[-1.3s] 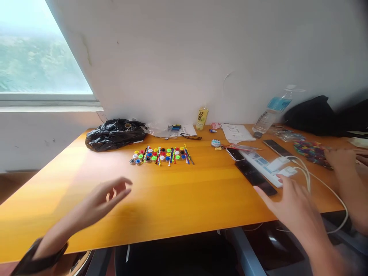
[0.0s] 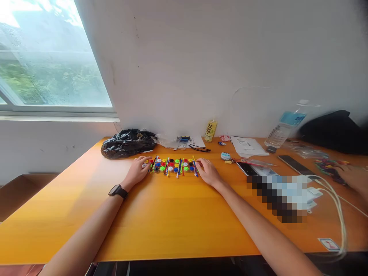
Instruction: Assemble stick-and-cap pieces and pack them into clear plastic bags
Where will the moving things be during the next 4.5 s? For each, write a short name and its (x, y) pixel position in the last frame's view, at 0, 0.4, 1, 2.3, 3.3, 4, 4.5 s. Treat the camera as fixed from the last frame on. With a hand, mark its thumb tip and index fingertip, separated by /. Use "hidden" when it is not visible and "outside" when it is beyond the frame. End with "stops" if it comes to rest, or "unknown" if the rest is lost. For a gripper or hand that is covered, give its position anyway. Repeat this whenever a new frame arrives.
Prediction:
white round cap: (144, 166) (142, 164) (139, 161) (180, 197) hidden (141, 170) (142, 166)
blue round cap: (146, 171) (146, 171) (146, 171) (146, 169) (194, 197) (195, 194) (195, 194)
left hand: (150, 162)/(152, 159) (147, 161)/(149, 158) (144, 160)/(144, 156) (149, 170)/(146, 169) (193, 201)/(198, 200) (145, 166)/(143, 168) (145, 170)/(145, 164)

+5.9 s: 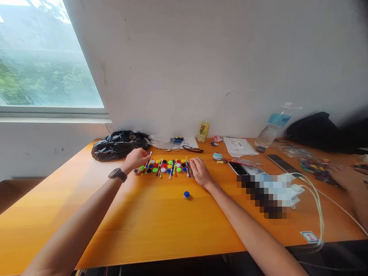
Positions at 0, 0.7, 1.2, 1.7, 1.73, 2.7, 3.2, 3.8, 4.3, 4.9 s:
blue round cap: (187, 195) (187, 195) (187, 195) (187, 195) (187, 195) (187, 195) (183, 190) (175, 186) stops
blue plastic stick: (147, 163) (178, 188) (176, 189) (175, 189) (175, 189) (175, 190) (183, 176) (178, 178) (179, 184) (177, 185)
white plastic stick: (149, 158) (178, 181) (177, 178) (135, 155) (135, 155) (140, 161) stops
left hand: (149, 157)/(145, 160) (178, 184)/(177, 185) (174, 180)/(177, 179) (134, 158)/(136, 157) (134, 159)/(135, 157) (179, 197)/(177, 192) (181, 200)/(187, 197) (176, 189)/(175, 179) (177, 189)/(176, 188) (178, 190)/(178, 186)
right hand: (191, 161)/(189, 164) (192, 164)/(190, 168) (186, 181)/(186, 183) (184, 185)/(184, 186) (184, 185)/(184, 186) (178, 187)/(176, 187) (185, 176)/(185, 178) (179, 180)/(179, 180) (177, 186)/(177, 186) (179, 188)/(177, 191)

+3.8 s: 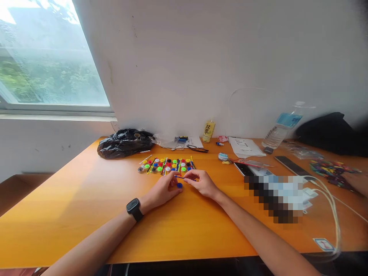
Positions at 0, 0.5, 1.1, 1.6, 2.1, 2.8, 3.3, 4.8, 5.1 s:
blue round cap: (179, 186) (179, 186) (180, 186) (180, 189) (181, 187) (180, 187) (183, 188) (212, 167) (212, 167)
blue plastic stick: (183, 178) (184, 184) (182, 185) (181, 188) (181, 186) (179, 185) (181, 187) (211, 165) (211, 165)
left hand: (181, 188)/(180, 178) (182, 188)/(181, 188) (183, 190)/(183, 186) (182, 192)/(183, 182) (178, 179)/(180, 172) (175, 173)/(177, 172) (168, 167)/(169, 166) (145, 162)/(144, 159) (141, 159)/(141, 156)
right hand: (184, 179)/(184, 179) (182, 186)/(182, 185) (184, 188)/(182, 190) (184, 189)/(183, 189) (187, 175)/(188, 182) (182, 189)/(177, 182) (183, 192)/(180, 190) (208, 163)/(208, 162) (207, 163)/(207, 163)

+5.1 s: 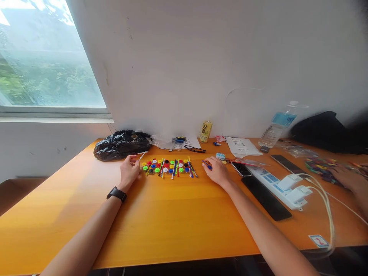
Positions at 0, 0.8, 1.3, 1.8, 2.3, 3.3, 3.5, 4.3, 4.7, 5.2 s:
white round cap: hidden hidden hidden hidden (144, 167) (179, 192) stops
blue round cap: (209, 167) hidden hidden (219, 171) stops
blue plastic stick: (208, 166) hidden hidden (221, 170) stops
white plastic stick: (140, 157) (179, 201) (179, 201) (177, 201) (178, 201) (178, 189) (177, 190) (178, 191) stops
left hand: (138, 160)/(138, 158) (173, 189)/(173, 190) (147, 164)/(145, 162) (143, 168)/(145, 163) (147, 164)/(150, 161) (183, 195)/(183, 192) (182, 195)/(181, 193) (181, 193)/(180, 194) stops
right hand: (205, 163)/(204, 163) (206, 168)/(204, 170) (212, 170)/(209, 172) (179, 206)/(180, 199) (182, 201)/(181, 201) (180, 191)/(184, 188) (180, 191)/(183, 187) (179, 191)/(183, 187) (181, 192)/(182, 189) (181, 193)/(181, 190)

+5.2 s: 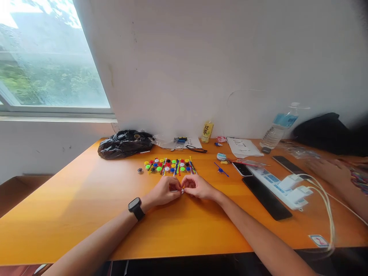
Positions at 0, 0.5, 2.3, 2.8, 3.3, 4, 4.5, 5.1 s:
white round cap: (182, 192) hidden (181, 191) (181, 191) (181, 191) (202, 169) (213, 171) (213, 171)
white plastic stick: (181, 191) (181, 189) (182, 192) (182, 192) (182, 192) (202, 169) (213, 172) (213, 172)
left hand: (182, 192)/(180, 194) (184, 191)/(183, 190) (176, 177)/(176, 181) (176, 178)/(176, 181) (176, 176)/(175, 179) (141, 163)/(143, 163) stops

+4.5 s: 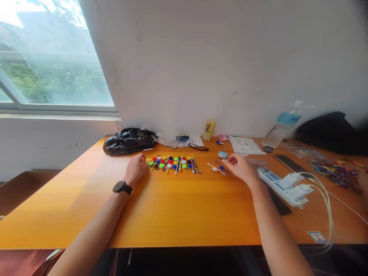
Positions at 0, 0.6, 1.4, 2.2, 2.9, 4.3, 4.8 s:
black round cap: hidden hidden hidden (174, 187) (182, 186) stops
left hand: (143, 160)/(146, 159) (144, 159)/(147, 158) (182, 179)/(185, 180) (179, 189)/(184, 181) (181, 191)/(188, 184) (155, 161)/(155, 158) (156, 163)/(153, 165)
right hand: (224, 162)/(229, 164) (246, 180)/(256, 184) (246, 177)/(262, 176) (247, 177)/(261, 177) (248, 177)/(262, 176) (216, 194)/(206, 179) unknown

